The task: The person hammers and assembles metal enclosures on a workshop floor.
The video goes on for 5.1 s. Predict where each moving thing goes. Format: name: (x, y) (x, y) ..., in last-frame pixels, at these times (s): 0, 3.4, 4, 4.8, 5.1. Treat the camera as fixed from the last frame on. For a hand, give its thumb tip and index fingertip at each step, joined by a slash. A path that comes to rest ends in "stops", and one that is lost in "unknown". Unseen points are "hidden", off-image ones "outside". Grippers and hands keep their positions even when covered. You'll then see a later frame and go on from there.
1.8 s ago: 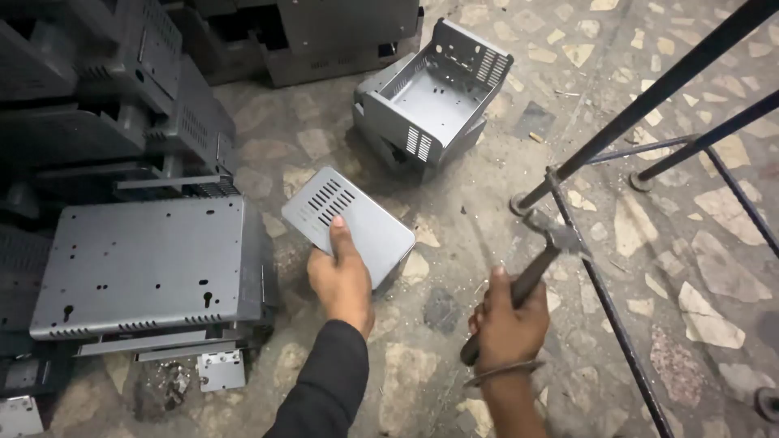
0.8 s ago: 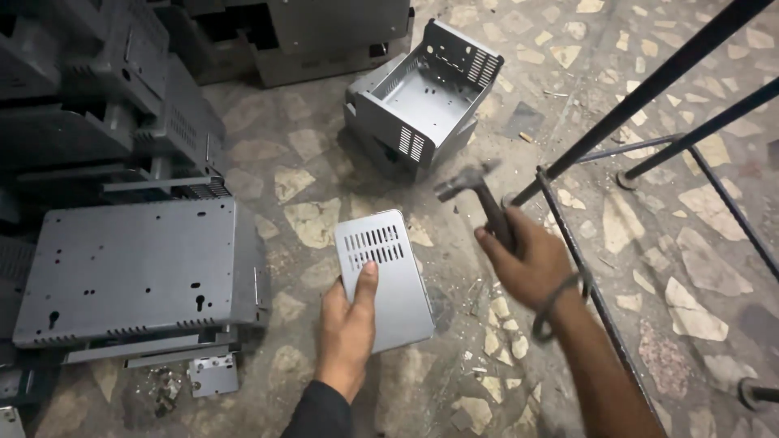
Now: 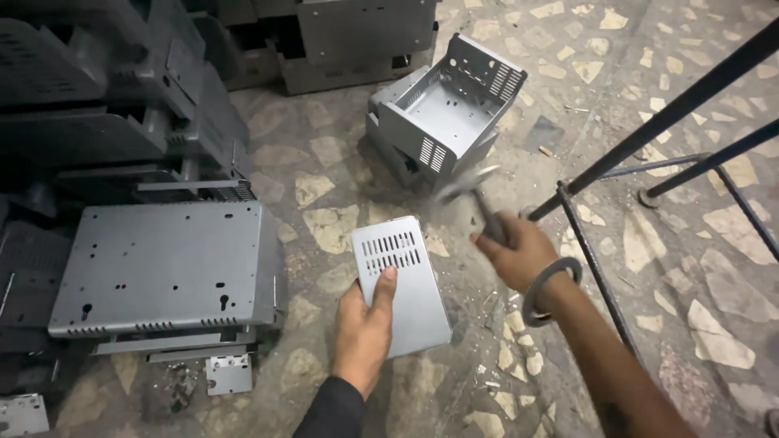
metal hammer with dark handle: (486, 213) (473, 393) (525, 266) (519, 238) (494, 240)
small grey vented metal enclosure: (452, 105) (401, 325) (422, 357) stops
left hand: (388, 268)/(395, 273) (392, 254)/(386, 278) (401, 299)/(389, 310) (409, 303)/(391, 315) (410, 304)/(391, 315)
right hand: (472, 237)/(487, 244) (466, 416)/(477, 418) (507, 285)/(521, 299) (493, 269)/(509, 277) (491, 268)/(508, 272)

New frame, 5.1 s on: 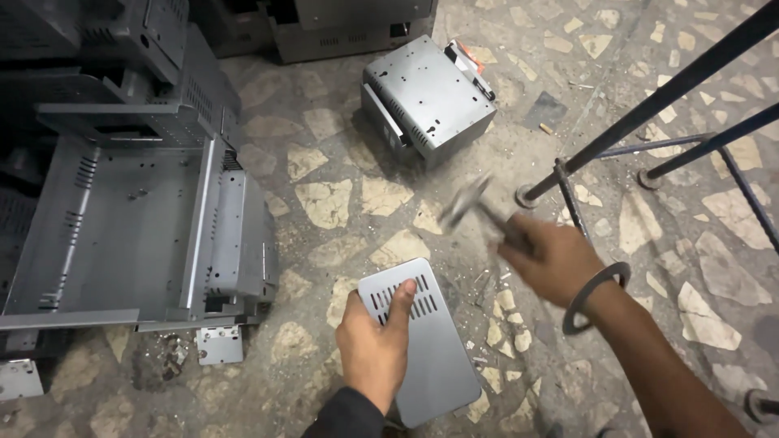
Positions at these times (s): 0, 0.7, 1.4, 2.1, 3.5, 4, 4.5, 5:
metal hammer with dark handle: (497, 221) (498, 216) (495, 229) (529, 269) (497, 245) (523, 280) (473, 295) (469, 278)
small grey vented metal enclosure: (420, 341) (422, 338) (355, 225) (360, 222) (363, 222) (390, 250) (416, 278) (390, 203)
left hand: (407, 286)/(387, 296) (406, 282)/(389, 292) (339, 179)/(324, 192) (339, 181)/(323, 195) (339, 182)/(327, 194) (384, 192)/(383, 202) (437, 157)/(435, 206) (295, 229)/(337, 213)
right hand: (492, 251)/(510, 255) (488, 244)/(508, 248) (470, 246)/(482, 261) (493, 270)/(497, 283) (463, 263)/(474, 263) (496, 279)/(493, 285) (441, 299)/(439, 309) (476, 247)/(446, 257)

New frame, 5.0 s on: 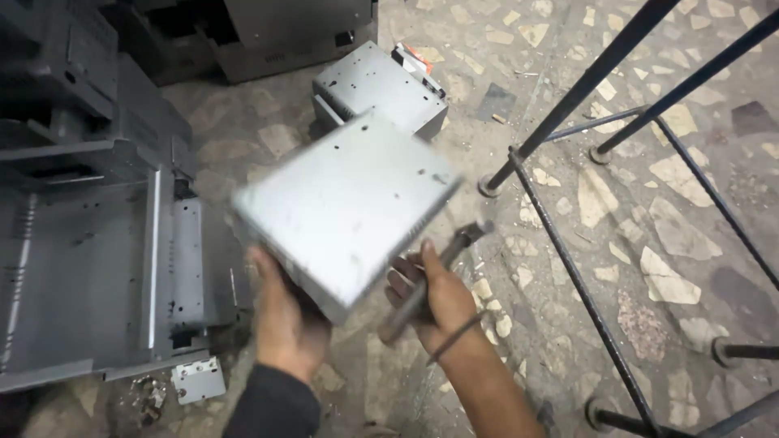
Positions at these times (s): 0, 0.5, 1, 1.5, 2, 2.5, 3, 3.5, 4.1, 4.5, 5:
metal hammer with dark handle: (436, 274) (418, 254) (426, 272) (468, 270) (418, 284) (448, 258) (454, 256) (408, 277) (454, 259) (430, 228) (468, 92)
small grey vented metal enclosure: (346, 213) (308, 239) (311, 236) (311, 232) (314, 236) (311, 233) (315, 227) (309, 222) (309, 222) (314, 212) (354, 253)
left hand: (246, 255)/(295, 231) (284, 210)/(297, 226) (287, 210)/(288, 228) (286, 208)/(285, 228) (290, 206)/(284, 226) (287, 205)/(278, 220) (289, 198)/(283, 226) (281, 199)/(284, 230) (283, 199)/(276, 226) (278, 192)/(277, 219) (338, 223)/(325, 242)
right hand: (437, 242)/(411, 257) (398, 266)/(413, 279) (405, 286)/(423, 293) (441, 266)/(442, 282) (418, 285)/(425, 298) (411, 271)/(423, 279) (443, 253)/(446, 272) (378, 284)/(390, 298) (431, 252)/(433, 269) (409, 253)/(420, 260) (441, 126)/(457, 133)

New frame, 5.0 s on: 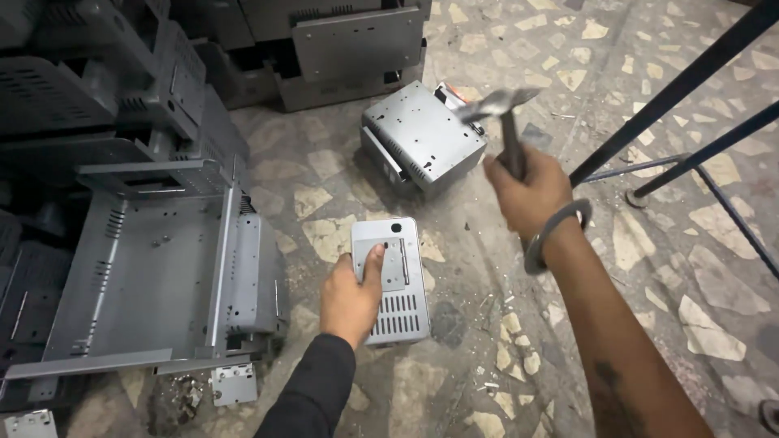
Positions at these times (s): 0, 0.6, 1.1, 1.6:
metal hammer with dark handle: (510, 140) (467, 217) (464, 229) (500, 210)
left hand: (379, 251)/(363, 267) (379, 250)/(364, 269) (376, 250)/(365, 265) (389, 249)/(382, 264)
right hand: (483, 169)/(497, 176) (462, 240)/(465, 232) (454, 251)/(458, 251) (478, 219)/(474, 215)

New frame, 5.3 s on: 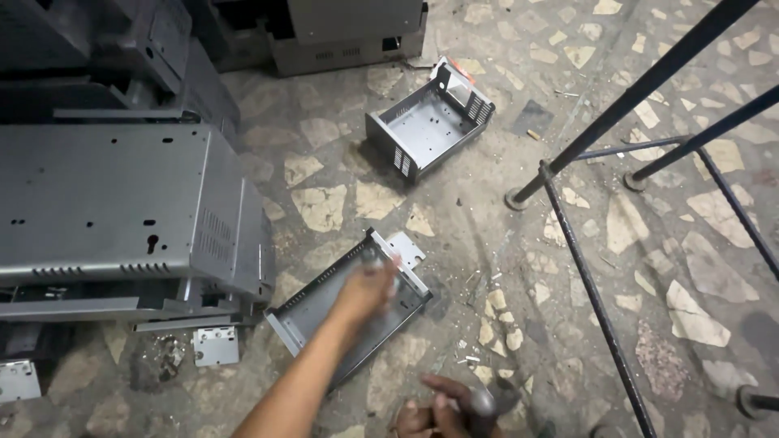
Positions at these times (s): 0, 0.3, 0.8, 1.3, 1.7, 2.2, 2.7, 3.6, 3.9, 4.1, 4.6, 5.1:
metal hammer with dark handle: (484, 411) (499, 376) (481, 281) (421, 253) (487, 268) (569, 299) (500, 355) (483, 336) (481, 327) (495, 310) (526, 290) (489, 278)
small grey vented metal enclosure with hinged flap: (347, 307) (358, 297) (389, 260) (390, 234) (435, 225) (474, 235) (422, 265) (370, 260) (409, 257) (390, 234) (378, 230) (373, 229)
left hand: (404, 276)/(389, 289) (410, 235)/(411, 250) (340, 238)/(365, 251) (334, 186)/(382, 197) (424, 196)/(434, 214) (498, 237)/(476, 224) (394, 306)/(388, 300) (315, 235)/(339, 238) (385, 229)/(397, 236) (369, 217)/(373, 233) (350, 213)/(352, 234) (349, 214)/(350, 233)
right hand: (444, 400)/(433, 370) (471, 376)/(467, 372) (465, 270)/(467, 258) (417, 265)/(419, 211) (474, 285)/(476, 262) (563, 289)/(559, 284) (497, 355)/(493, 344) (482, 338)/(477, 331) (483, 328)/(475, 306) (491, 315)/(482, 291) (558, 281)/(526, 285) (500, 275)/(479, 291)

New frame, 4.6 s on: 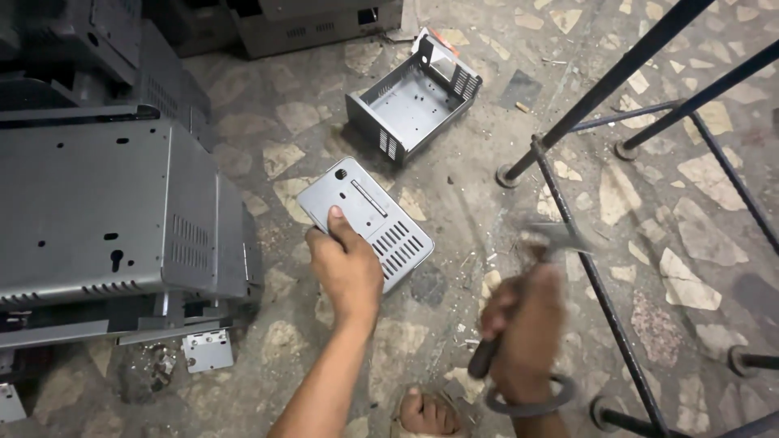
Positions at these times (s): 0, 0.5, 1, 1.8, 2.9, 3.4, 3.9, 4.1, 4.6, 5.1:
metal hammer with dark handle: (526, 280) (486, 268) (481, 301) (492, 245) (484, 171) (480, 159) (440, 128) (430, 163) (454, 189) (549, 266)
small grey vented metal enclosure with hinged flap: (365, 225) (359, 224) (362, 223) (362, 220) (382, 270) (384, 267) (383, 270) (383, 270) (384, 267) (404, 251)
left hand: (333, 210)/(338, 232) (333, 211)/(335, 230) (333, 210)/(334, 229) (333, 210)/(333, 229) (357, 247)/(349, 268) (356, 246)/(349, 265) (355, 246)/(349, 265) (356, 245)/(349, 267) (355, 246)/(349, 264) (330, 220)/(359, 236)
right hand: (559, 269)/(525, 273) (497, 265)/(476, 281) (489, 291)/(469, 276) (503, 231)/(482, 231) (473, 181)/(464, 163) (453, 164)/(453, 145) (430, 150)/(432, 132) (428, 177)/(426, 164) (438, 208)/(439, 189) (524, 252)/(523, 252)

